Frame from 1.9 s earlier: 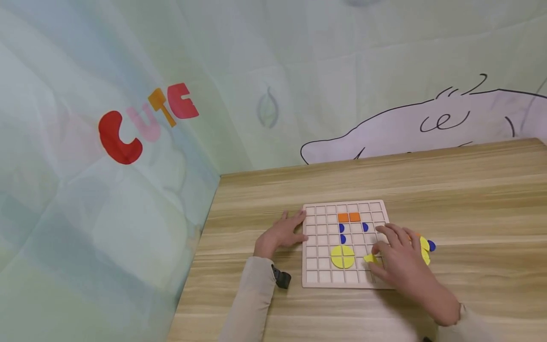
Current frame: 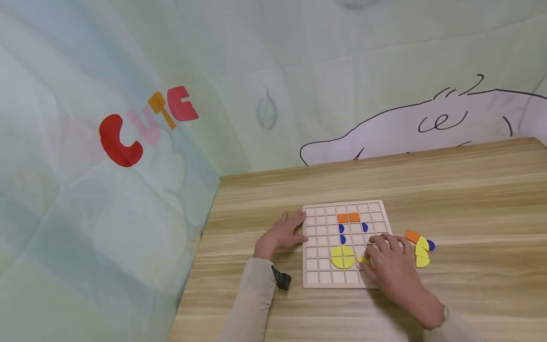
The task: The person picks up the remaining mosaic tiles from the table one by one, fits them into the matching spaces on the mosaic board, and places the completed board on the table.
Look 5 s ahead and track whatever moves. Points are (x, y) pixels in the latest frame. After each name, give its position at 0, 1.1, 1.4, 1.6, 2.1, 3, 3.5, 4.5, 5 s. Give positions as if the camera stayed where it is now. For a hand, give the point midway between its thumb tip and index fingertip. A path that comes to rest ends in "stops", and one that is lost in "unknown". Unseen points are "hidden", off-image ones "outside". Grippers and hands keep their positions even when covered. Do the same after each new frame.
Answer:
yellow quarter-circle tile: (422, 261) (424, 259) (423, 259) (423, 260) (418, 261) (408, 258) (400, 253) (376, 261) (376, 261)
right hand: (353, 260) (410, 261) (412, 265) (412, 265) (411, 265) (395, 259) (388, 256) (361, 261) (365, 260)

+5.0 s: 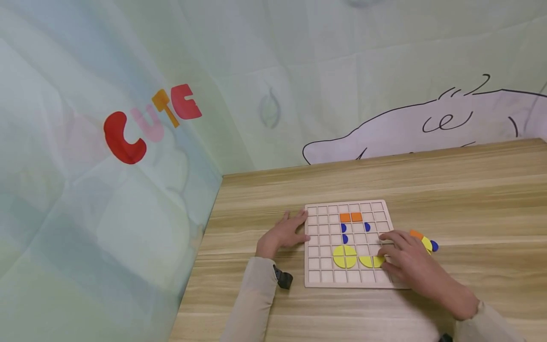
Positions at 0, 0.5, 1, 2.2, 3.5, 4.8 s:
yellow quarter-circle tile: (426, 243) (426, 243) hidden (425, 241) (399, 235) (364, 247)
right hand: (367, 260) (368, 260) (387, 246) (410, 243) (386, 237) (351, 246)

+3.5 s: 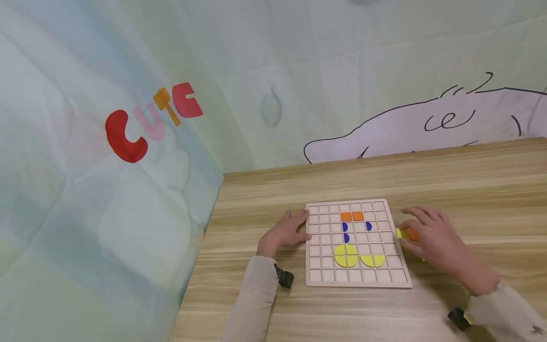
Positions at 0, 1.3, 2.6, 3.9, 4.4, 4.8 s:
yellow quarter-circle tile: (401, 234) (365, 246) stops
right hand: (388, 236) (352, 245) (353, 247) (376, 229) (408, 240) (411, 256)

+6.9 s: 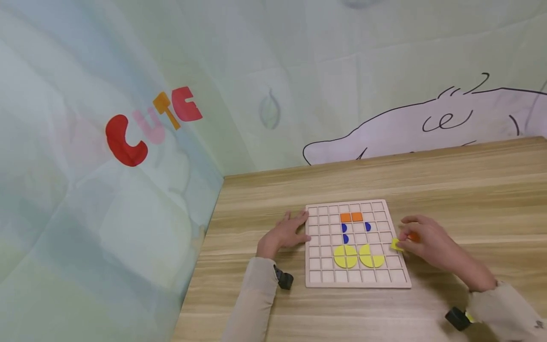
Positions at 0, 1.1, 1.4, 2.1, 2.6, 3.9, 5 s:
yellow quarter-circle tile: (397, 245) (377, 249) stops
blue semicircle tile: (434, 245) (434, 245) (434, 245) (435, 245) (435, 245) (419, 233) (374, 236)
right hand: (386, 244) (365, 245) (366, 246) (390, 232) (424, 245) (404, 235) (360, 237)

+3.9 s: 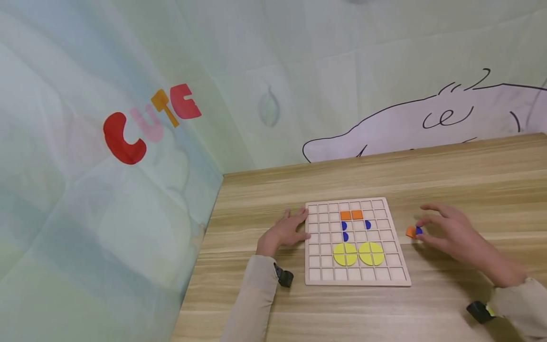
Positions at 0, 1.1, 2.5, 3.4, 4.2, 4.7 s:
blue semicircle tile: (419, 231) (374, 233) stops
right hand: (404, 233) (360, 234) (364, 232) (397, 233) stops

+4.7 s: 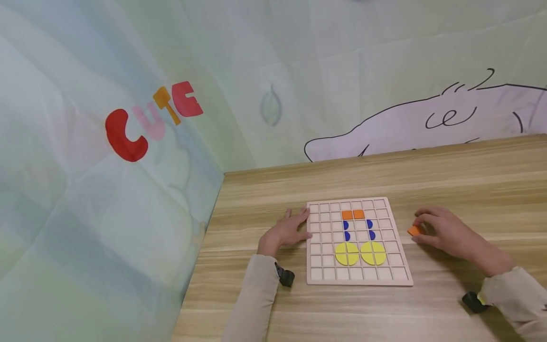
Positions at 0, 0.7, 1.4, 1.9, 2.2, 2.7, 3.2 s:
orange square tile: (415, 231) (413, 233) (394, 213) (376, 212) (372, 212) stops
right hand: (401, 233) (400, 235) (381, 214) (364, 213) (361, 213) (359, 212) (364, 210)

